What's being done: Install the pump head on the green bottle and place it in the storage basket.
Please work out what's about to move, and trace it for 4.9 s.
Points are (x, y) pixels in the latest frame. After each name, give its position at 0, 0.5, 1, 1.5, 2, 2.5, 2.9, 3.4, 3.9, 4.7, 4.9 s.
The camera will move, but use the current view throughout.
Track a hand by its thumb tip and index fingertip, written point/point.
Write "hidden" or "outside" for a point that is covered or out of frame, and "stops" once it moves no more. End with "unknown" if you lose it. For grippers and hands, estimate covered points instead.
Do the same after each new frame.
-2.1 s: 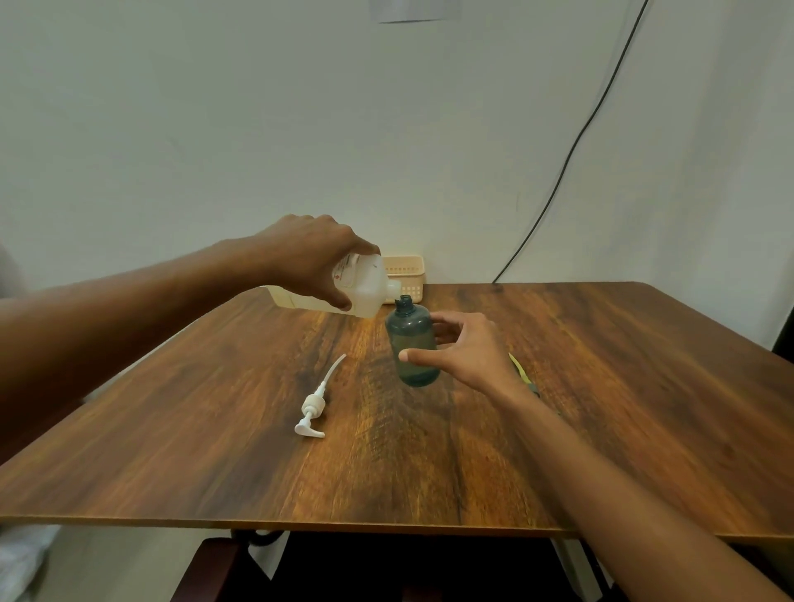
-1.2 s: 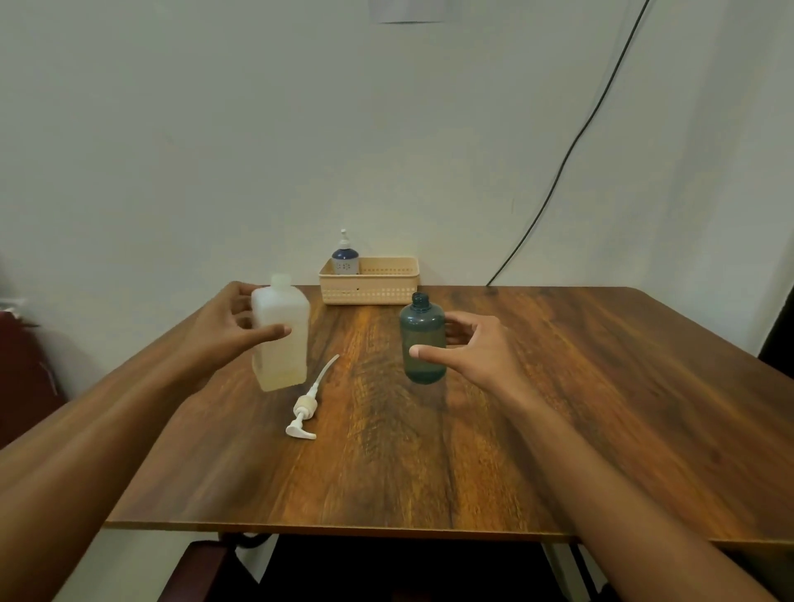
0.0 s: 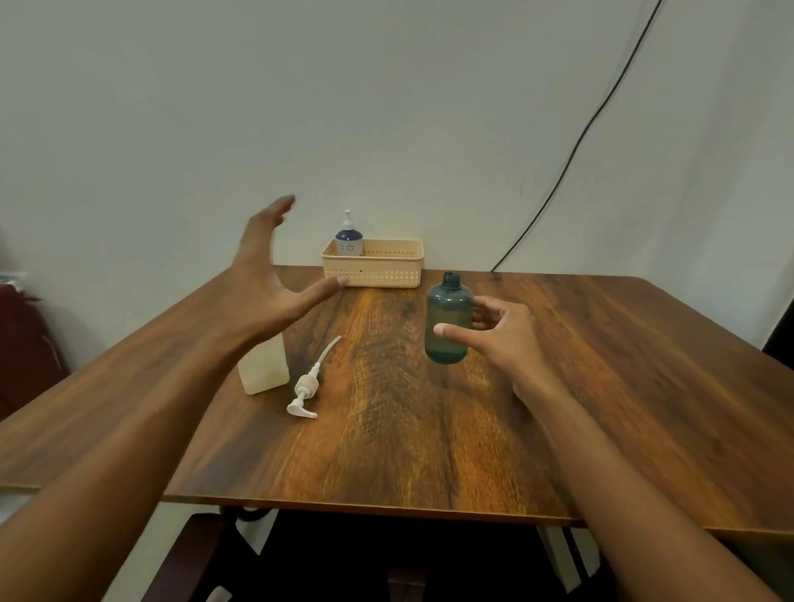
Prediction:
green bottle: (448, 320) (450, 305) (446, 307) (446, 301) (446, 300) (437, 303) (434, 305) (436, 305) (434, 305) (439, 307) (441, 309)
dark green pump head with yellow tube: (524, 386) (524, 386) (524, 386) (524, 386) (524, 386) (512, 388) (498, 375) (535, 193) (490, 188) (441, 259) (445, 260)
left hand: (344, 277)/(294, 198) (469, 341)/(436, 270) (454, 327)/(428, 274) (455, 319)/(428, 269) (460, 316)/(430, 267) (452, 318)/(422, 270) (449, 321)/(420, 275) (449, 323)/(422, 275) (446, 322)/(420, 272) (451, 323)/(424, 271) (454, 325)/(426, 270)
right hand: (441, 329)/(457, 296) (440, 315)/(458, 281) (434, 313)/(453, 281) (436, 307)/(455, 276) (521, 343)/(485, 324) (524, 382)/(493, 380) (511, 375)/(487, 356) (535, 189)/(542, 175) (492, 187)/(499, 176) (442, 264)/(446, 246) (433, 264)/(453, 256)

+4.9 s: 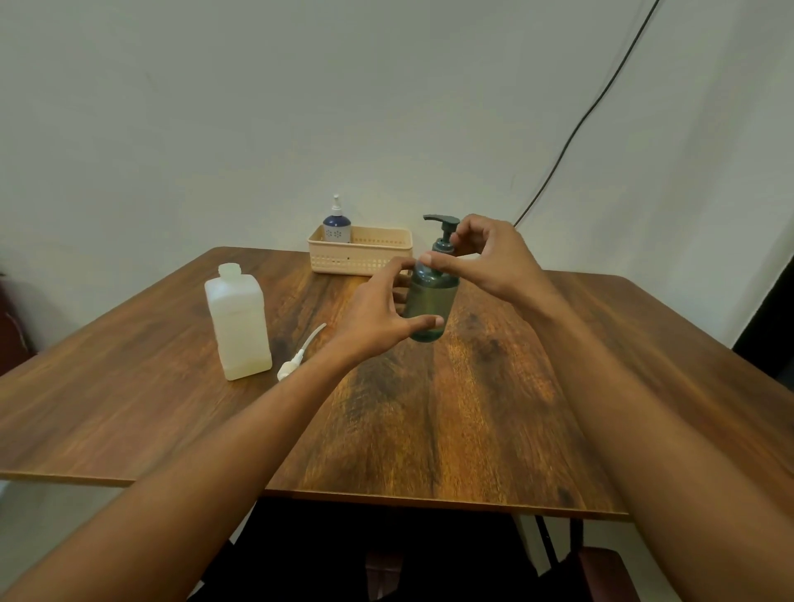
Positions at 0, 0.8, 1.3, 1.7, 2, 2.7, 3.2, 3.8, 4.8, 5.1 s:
green bottle: (431, 299) (433, 294) (433, 294) (436, 297) (439, 294) (436, 288) (428, 261) (415, 198) (394, 237) (395, 239)
dark green pump head with yellow tube: (444, 245) (444, 240) (443, 241) (448, 243) (452, 239) (446, 233) (438, 205) (421, 156) (394, 212) (396, 215)
left hand: (443, 316)/(417, 259) (446, 310)/(420, 256) (447, 310)/(421, 257) (450, 312)/(424, 259) (451, 311)/(426, 255) (450, 300)/(423, 250) (443, 274)/(414, 228) (424, 211)/(404, 180) (398, 246)/(386, 230) (396, 249)/(387, 235)
right hand: (425, 253)/(445, 246) (441, 240)/(431, 235) (443, 244)/(433, 234) (440, 243)/(434, 232) (431, 244)/(452, 246) (430, 224)/(443, 233) (429, 199)/(449, 206) (413, 153)/(423, 148) (390, 212)/(397, 208) (392, 215)/(399, 212)

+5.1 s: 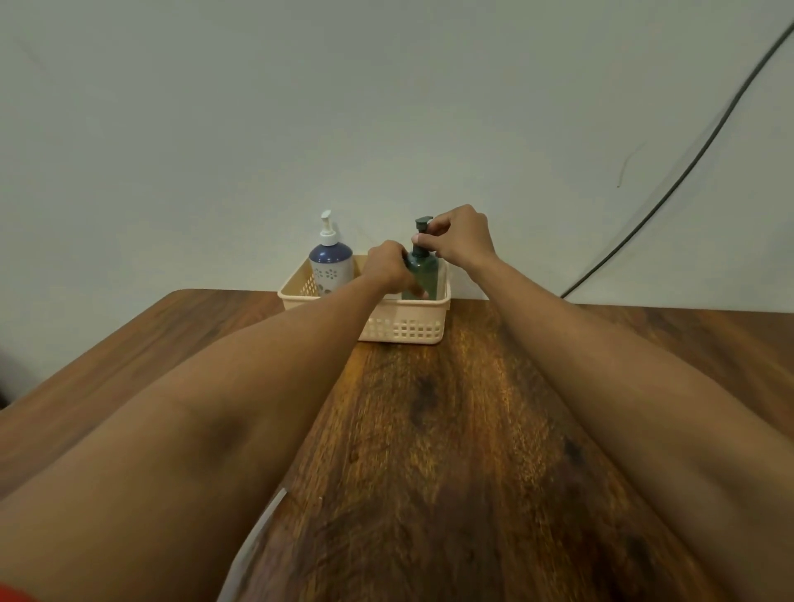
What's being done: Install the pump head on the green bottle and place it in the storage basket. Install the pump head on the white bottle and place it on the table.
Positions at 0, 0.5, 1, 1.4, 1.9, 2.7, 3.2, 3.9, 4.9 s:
translucent white bottle: (48, 570) (48, 570) (48, 570) (48, 570) (66, 573) (202, 547) (273, 536) (306, 557) (334, 561)
white pump head with tube: (233, 581) (233, 581) (233, 581) (233, 581) outside (344, 68) (311, 211) (332, 364) (371, 333)
left hand: (424, 292)/(409, 267) (402, 258)/(389, 220) (261, 313)/(265, 250) outside outside outside/(104, 492) outside/(190, 468) outside/(225, 479) outside/(264, 460)
right hand: (414, 239)/(427, 231) (430, 221)/(434, 211) (340, 297)/(341, 260) outside/(124, 575) outside unknown

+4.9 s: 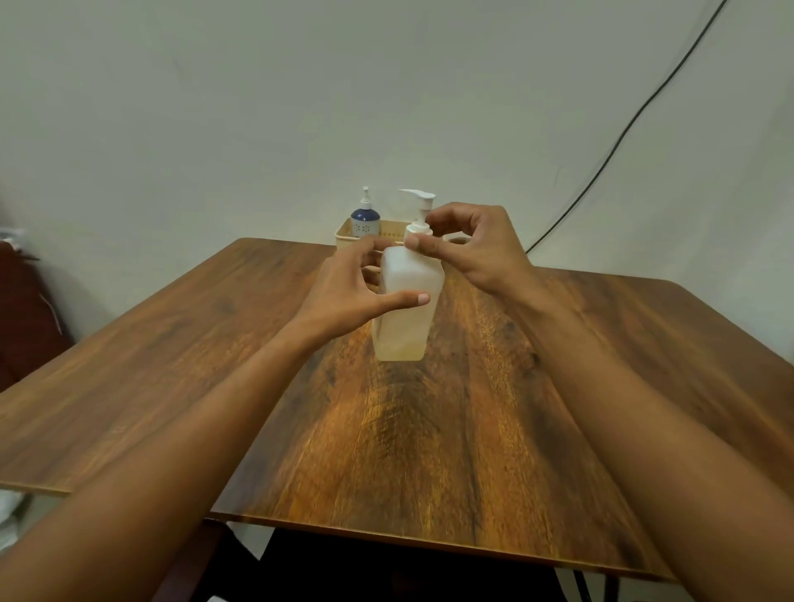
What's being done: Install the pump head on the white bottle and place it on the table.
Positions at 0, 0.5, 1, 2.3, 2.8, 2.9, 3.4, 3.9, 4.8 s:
translucent white bottle: (407, 302) (411, 299) (416, 302) (438, 298) (442, 294) (444, 295) (453, 289) (511, 262) (525, 248)
white pump head with tube: (419, 228) (426, 229) (429, 234) (450, 225) (462, 225) (461, 224) (465, 226) (525, 214) (535, 212)
left hand: (428, 289)/(400, 241) (432, 288)/(406, 241) (435, 293)/(408, 246) (462, 285)/(428, 241) (468, 280)/(437, 236) (469, 280)/(438, 237) (478, 278)/(445, 239) (532, 253)/(508, 222) (531, 244)/(518, 218)
right hand: (411, 239)/(422, 227) (419, 235)/(429, 235) (431, 238)/(424, 224) (434, 239)/(451, 219) (449, 244)/(457, 220) (445, 244)/(460, 218) (455, 237)/(467, 218) (519, 221)/(525, 205) (531, 216)/(532, 209)

